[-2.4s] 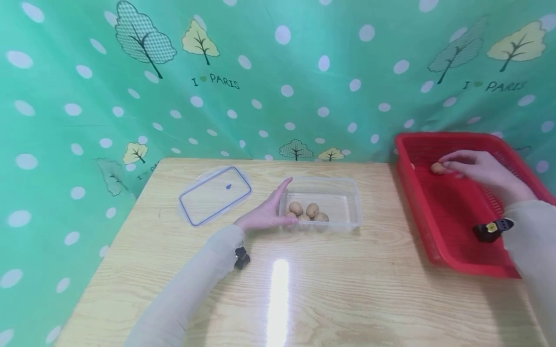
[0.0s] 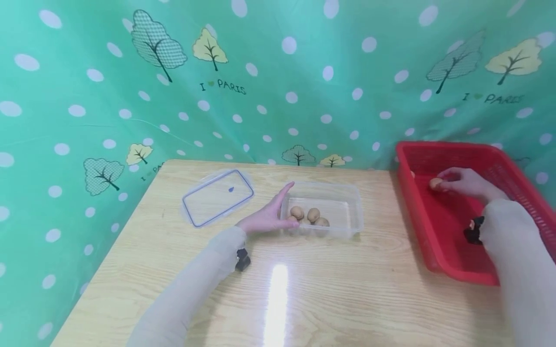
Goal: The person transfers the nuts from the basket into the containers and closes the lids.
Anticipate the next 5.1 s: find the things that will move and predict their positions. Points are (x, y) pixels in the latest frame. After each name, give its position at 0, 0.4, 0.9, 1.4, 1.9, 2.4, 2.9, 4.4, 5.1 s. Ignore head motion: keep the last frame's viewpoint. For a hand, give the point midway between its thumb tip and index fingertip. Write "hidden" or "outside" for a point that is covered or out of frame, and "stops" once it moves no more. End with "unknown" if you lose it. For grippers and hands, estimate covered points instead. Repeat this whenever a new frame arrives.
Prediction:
brown walnut: (436, 184) (436, 177) (435, 178) (434, 173) (427, 170) (415, 168) (400, 169) (332, 220) (339, 223)
right hand: (438, 182) (440, 176) (438, 179) (439, 175) (432, 171) (420, 167) (403, 166) (332, 222) (331, 221)

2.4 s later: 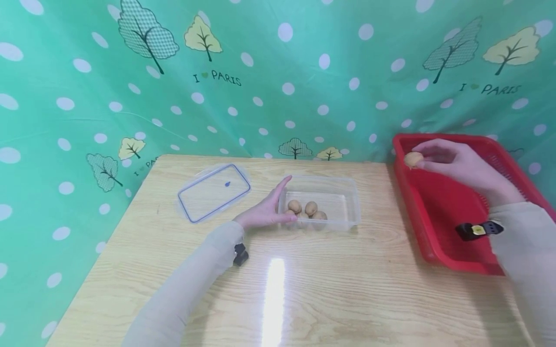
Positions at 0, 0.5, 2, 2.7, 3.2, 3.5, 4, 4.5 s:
brown walnut: (414, 160) (399, 161) (330, 214) (337, 217) (342, 219) stops
right hand: (418, 159) (401, 159) (330, 216) (329, 215) (333, 208) (337, 203) (346, 190) (367, 172)

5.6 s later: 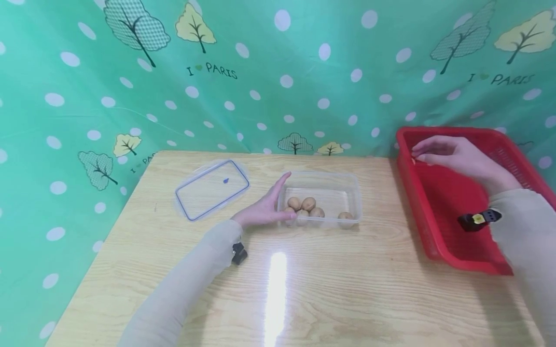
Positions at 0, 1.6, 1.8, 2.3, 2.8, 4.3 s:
brown walnut: (414, 161) hidden hidden (418, 164) (423, 153) (430, 148)

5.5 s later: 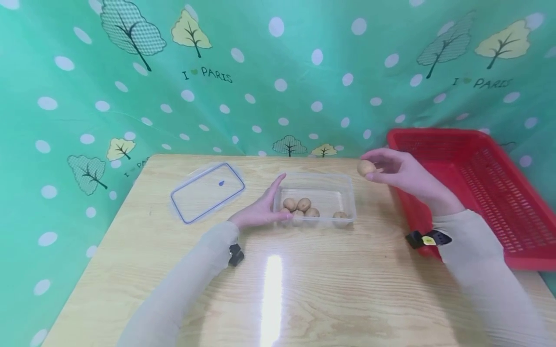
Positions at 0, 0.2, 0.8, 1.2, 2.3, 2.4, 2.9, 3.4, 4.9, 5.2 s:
brown walnut: (367, 169) (358, 174) (331, 199) (327, 206) (324, 214) stops
right hand: (363, 167) (354, 174) (327, 200) (323, 206) (331, 200) (329, 200) (329, 196) (327, 193) (245, 180) (229, 173)

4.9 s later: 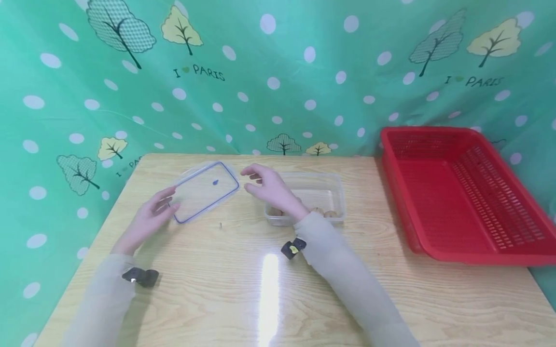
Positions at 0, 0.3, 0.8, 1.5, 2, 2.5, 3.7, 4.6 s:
clear plastic lid with blue seal: (202, 192) (201, 192) (201, 192) (199, 194) (198, 185) (217, 171) (269, 162) (288, 180)
left hand: (170, 197) (161, 196) (153, 200) (151, 201) (147, 192) (166, 181) (218, 171) (237, 181)
right hand: (239, 179) (222, 172) (225, 162) (227, 171) (230, 166) (256, 153) (318, 157) (331, 173)

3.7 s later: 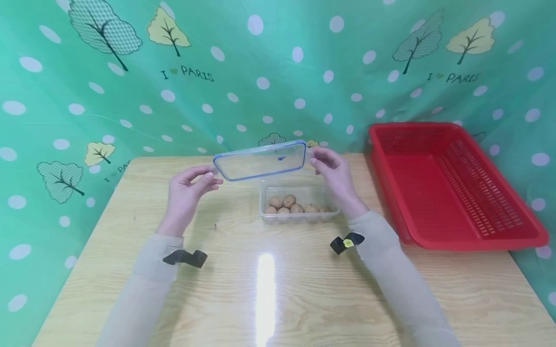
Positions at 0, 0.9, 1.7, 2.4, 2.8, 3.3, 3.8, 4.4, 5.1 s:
clear plastic lid with blue seal: (261, 161) (280, 179) (298, 189) (301, 191) (301, 192) (298, 190) stops
left hand: (210, 172) (229, 182) (255, 185) (259, 187) (259, 187) (257, 183) (253, 183) stops
right hand: (309, 155) (321, 170) (338, 181) (336, 183) (336, 185) (336, 177) (330, 181) stops

